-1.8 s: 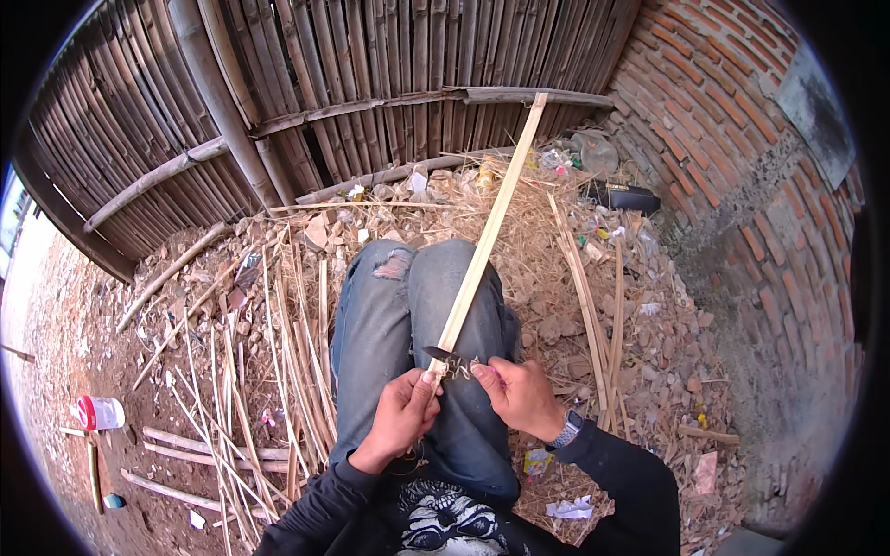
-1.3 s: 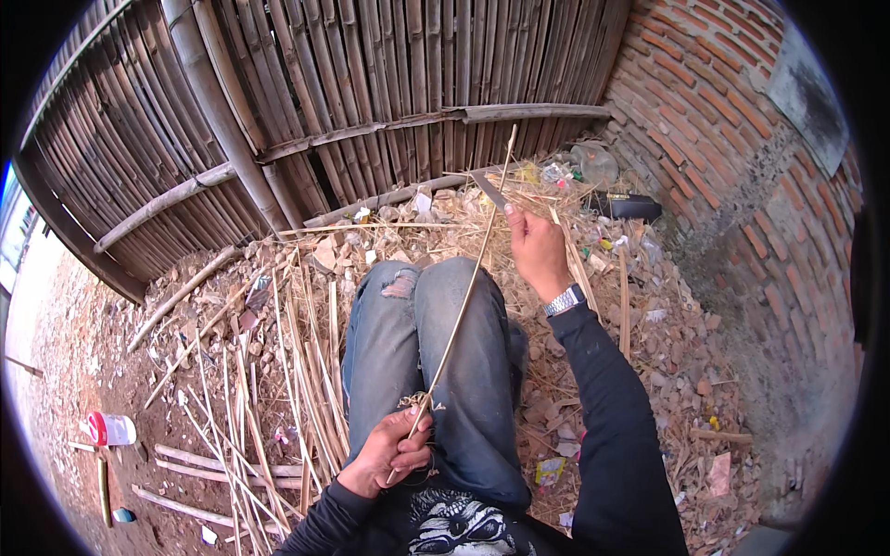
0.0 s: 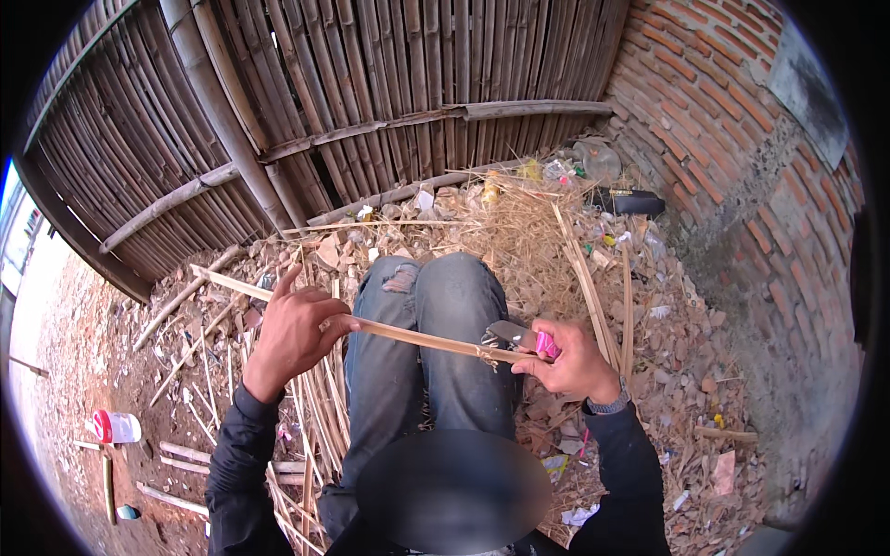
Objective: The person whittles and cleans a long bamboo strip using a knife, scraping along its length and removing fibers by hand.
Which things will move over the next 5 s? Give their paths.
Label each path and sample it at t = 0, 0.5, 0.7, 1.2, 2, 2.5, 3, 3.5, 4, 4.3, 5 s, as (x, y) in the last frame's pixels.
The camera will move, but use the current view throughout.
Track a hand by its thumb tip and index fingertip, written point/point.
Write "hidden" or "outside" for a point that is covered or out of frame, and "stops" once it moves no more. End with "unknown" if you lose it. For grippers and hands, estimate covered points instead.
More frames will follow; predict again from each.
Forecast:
long flat bamboo strip: (373, 328) (443, 323) (461, 329) (446, 339) (443, 340) (440, 345) (441, 342) (452, 332) (459, 332) (456, 330) (450, 332)
knife with pink handle: (531, 341) (555, 263) (467, 347) (499, 300) (478, 335) (485, 318) (506, 302) (483, 320) (527, 269) (518, 277) (543, 241)
left hand: (349, 322)/(344, 317) (393, 377)/(399, 378) (423, 376)/(428, 361) (407, 391)/(407, 396) (394, 399)/(398, 407) (393, 406)/(402, 420) (392, 406)/(403, 421) (404, 409)/(406, 403) (404, 412)/(407, 389) (400, 411)/(402, 389) (393, 405)/(395, 394)
right hand: (514, 367)/(541, 353) (551, 275)/(556, 285) (464, 359)/(488, 358) (495, 311)/(516, 313) (483, 336)/(507, 334) (484, 330)/(507, 329) (501, 312)/(518, 308) (482, 333)/(502, 329) (520, 281)/(534, 290) (513, 287)/(525, 295) (510, 261)/(547, 277)

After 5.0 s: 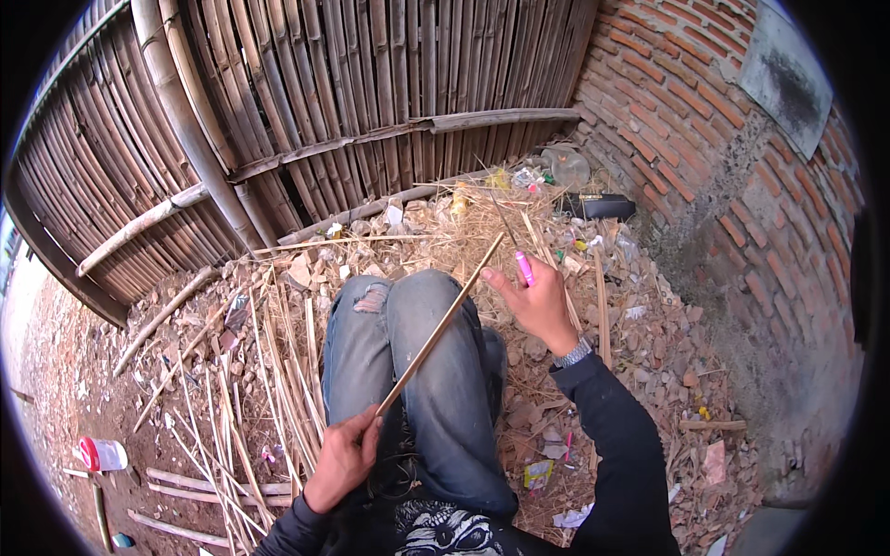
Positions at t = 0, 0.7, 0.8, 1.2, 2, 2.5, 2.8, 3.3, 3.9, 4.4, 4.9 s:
long flat bamboo strip: (428, 347) (427, 347) (426, 352) (427, 352) (421, 349) (426, 352) (431, 351) (416, 366) (436, 334) (477, 275) (474, 288)
knife with pink handle: (519, 253) (480, 328) (528, 274) (526, 262) (482, 254) (509, 217) (485, 246) (508, 256) (484, 288) (444, 376) (519, 237)
left hand: (376, 422)/(377, 411) (378, 424)/(377, 411) (381, 421)/(381, 410) (383, 420)/(384, 415) (379, 421)/(382, 423) (379, 427)/(387, 430) (395, 416)/(405, 420) (329, 485)/(335, 488) (340, 434)/(339, 433) (410, 383)/(408, 391) (393, 395)/(392, 399)
right hand: (486, 275)/(524, 289) (476, 335)/(495, 340) (513, 288)/(528, 302) (518, 272)/(535, 283) (480, 259)/(501, 273) (487, 231)/(520, 248) (464, 259)/(494, 268) (493, 258)/(506, 272) (489, 289)/(501, 313) (448, 376)/(472, 391) (521, 240)/(528, 269)

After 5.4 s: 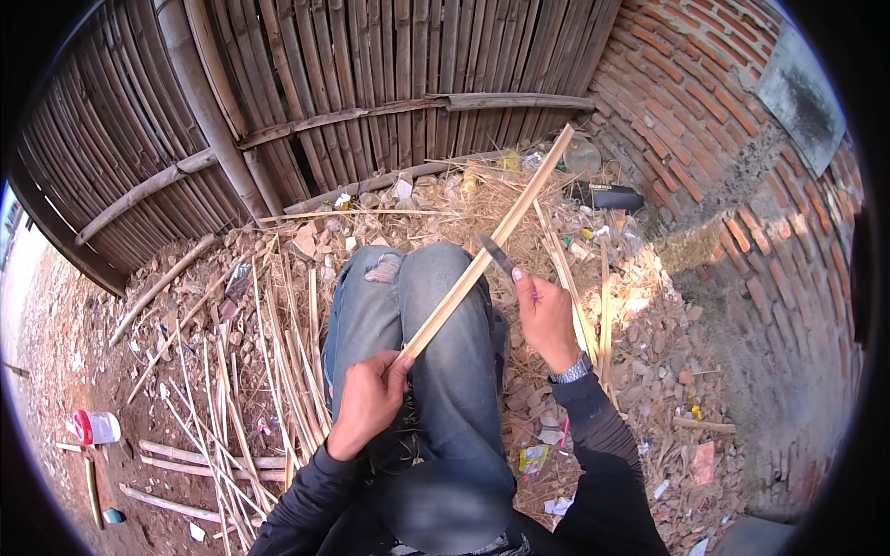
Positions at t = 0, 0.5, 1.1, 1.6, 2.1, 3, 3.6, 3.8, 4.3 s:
long flat bamboo strip: (481, 263) (406, 160) (397, 336) (461, 287) (463, 286) (429, 326) stops
knife with pink handle: (513, 272) (526, 297) (531, 287) (450, 333) (457, 348) (502, 252) (539, 224) (550, 216) (534, 206)
left hand: (409, 359)/(406, 370) (401, 337)/(415, 343) (351, 350)/(339, 335) (407, 364)/(407, 377) (420, 365)/(421, 376) (386, 406)/(387, 418) (373, 412)/(374, 410) (370, 413)/(369, 409) (365, 413)/(364, 400)
right hand: (509, 279)/(517, 305) (507, 310)/(512, 335) (525, 322)/(543, 311) (455, 341)/(476, 337) (451, 355)/(484, 360) (493, 257)/(513, 273) (519, 233)/(539, 256) (530, 223)/(546, 246) (500, 231)/(527, 241)

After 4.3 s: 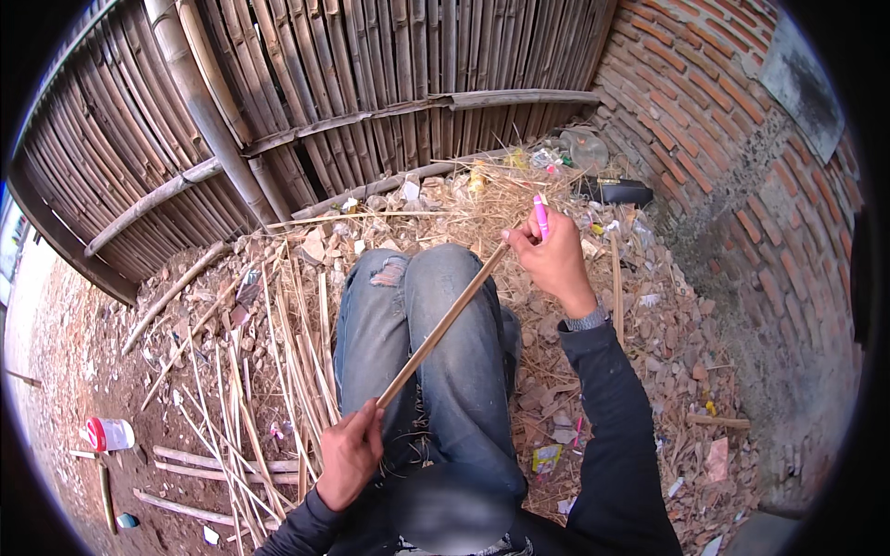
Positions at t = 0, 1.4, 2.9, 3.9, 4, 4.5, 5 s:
long flat bamboo strip: (442, 328) (442, 324) (440, 322) (453, 311) (454, 308) (463, 295) (491, 249)
knife with pink handle: (538, 203) (511, 270) (526, 251) (528, 228) (532, 212) (490, 273) (467, 354)
left hand: (374, 416)/(373, 403) (389, 406)/(390, 406) (362, 428)/(362, 424) (366, 453)/(370, 454) (361, 451)/(367, 454) (382, 440)/(389, 446) (424, 379)/(438, 388)
right hand: (506, 230)/(533, 239) (500, 273)/(527, 300) (531, 251)/(531, 271) (529, 222)/(532, 247) (532, 212)/(541, 236) (488, 275)/(506, 293) (463, 356)/(489, 365)

